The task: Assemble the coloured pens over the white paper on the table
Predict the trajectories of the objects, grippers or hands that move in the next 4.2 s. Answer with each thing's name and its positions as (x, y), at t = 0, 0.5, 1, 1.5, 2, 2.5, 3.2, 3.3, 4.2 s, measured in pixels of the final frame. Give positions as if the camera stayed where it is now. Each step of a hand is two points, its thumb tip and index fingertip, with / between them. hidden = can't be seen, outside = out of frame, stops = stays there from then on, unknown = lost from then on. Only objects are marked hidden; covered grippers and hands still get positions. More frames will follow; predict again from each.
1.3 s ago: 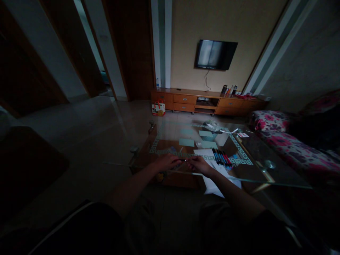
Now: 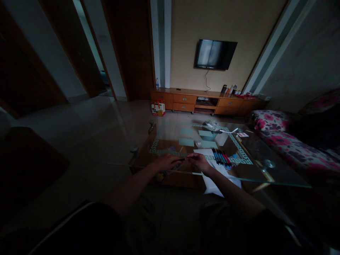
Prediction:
right hand: (188, 159)/(187, 158) (195, 158)/(193, 156) (199, 160)/(196, 159) (198, 160)/(196, 157) (193, 154)/(191, 150) (184, 163)/(183, 162) (183, 162)/(181, 160) stops

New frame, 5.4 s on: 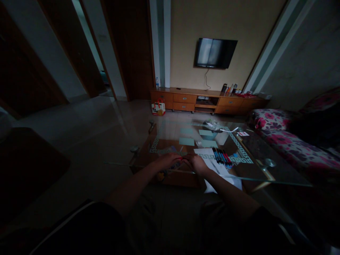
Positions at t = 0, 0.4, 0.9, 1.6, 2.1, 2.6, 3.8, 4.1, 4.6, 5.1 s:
right hand: (183, 161)/(182, 159) (184, 160)/(182, 159) (190, 157)/(188, 155) (201, 151)/(199, 149) (199, 157)/(195, 150) (197, 159)/(193, 152) (185, 159)/(184, 159) (184, 162)/(186, 165) stops

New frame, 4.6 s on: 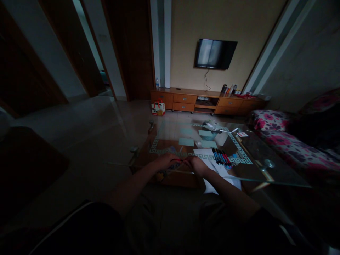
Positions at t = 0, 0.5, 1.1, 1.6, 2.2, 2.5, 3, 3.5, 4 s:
right hand: (184, 162)/(185, 165) (184, 162)/(185, 164) (185, 162)/(186, 164) (186, 163)/(186, 160) (186, 162)/(186, 161) (186, 162)/(185, 158) stops

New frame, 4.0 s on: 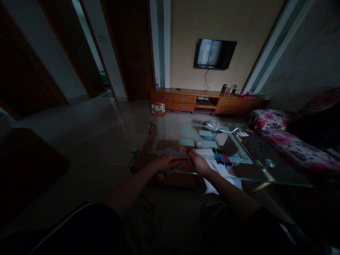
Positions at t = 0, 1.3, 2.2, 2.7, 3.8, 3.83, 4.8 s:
black pen grip: (184, 159) (183, 159) (186, 154) (195, 149) hidden hidden hidden
right hand: (189, 161)/(186, 158) (189, 161)/(186, 157) (191, 152)/(191, 153) (199, 148)/(198, 147) (195, 155)/(193, 155) stops

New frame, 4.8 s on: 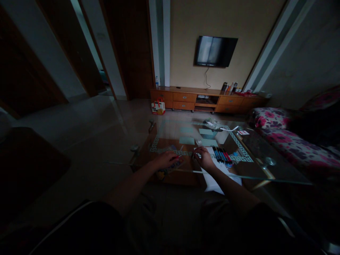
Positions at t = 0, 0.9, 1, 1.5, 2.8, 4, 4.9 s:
right hand: (196, 154)/(193, 152) (191, 156)/(187, 147) (188, 158)/(183, 149) (188, 160)/(182, 150) (196, 151)/(194, 147) (195, 151)/(194, 148) (194, 164)/(190, 162)

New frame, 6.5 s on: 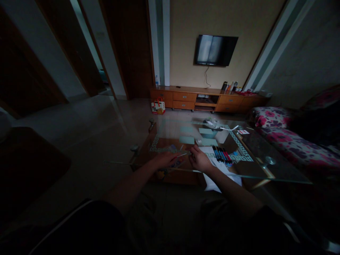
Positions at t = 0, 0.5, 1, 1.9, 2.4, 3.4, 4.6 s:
red pen barrel: (174, 159) (174, 158) (175, 158) (175, 158) (177, 157) (181, 156) (177, 151)
thin pen refill: (182, 155) (183, 156) (189, 156) (192, 159) (192, 159) hidden (215, 165)
left hand: (177, 160)/(181, 156) (177, 160)/(184, 156) (178, 159)/(184, 153) (177, 160)/(181, 153) (180, 160)/(178, 158) (182, 156)/(185, 156) (179, 150)/(178, 151)
right hand: (191, 157)/(187, 150) (190, 155)/(189, 155) (199, 155)/(198, 156) (201, 160)/(202, 160) (198, 152)/(199, 155) (188, 159)/(187, 155) (181, 154)/(182, 153)

